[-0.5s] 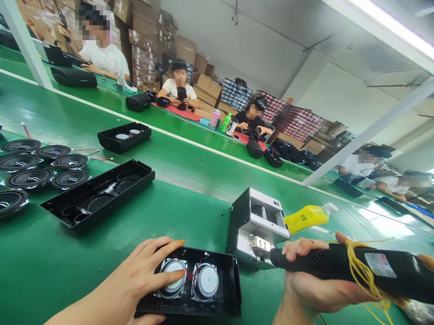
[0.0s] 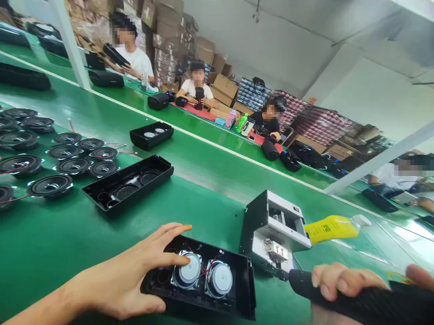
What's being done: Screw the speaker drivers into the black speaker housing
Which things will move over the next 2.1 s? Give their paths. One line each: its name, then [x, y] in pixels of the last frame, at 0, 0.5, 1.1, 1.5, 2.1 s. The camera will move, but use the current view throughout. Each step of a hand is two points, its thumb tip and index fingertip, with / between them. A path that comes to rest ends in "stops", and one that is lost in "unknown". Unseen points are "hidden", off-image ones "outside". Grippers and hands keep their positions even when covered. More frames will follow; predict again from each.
black electric screwdriver with yellow cord: [363, 299] [300, 286] [205, 266] [205, 267] [210, 272]
left hand: [152, 299]/[190, 263] [169, 311]/[188, 268] [171, 310]/[186, 270] [172, 312]/[188, 270] [168, 324]/[185, 275]

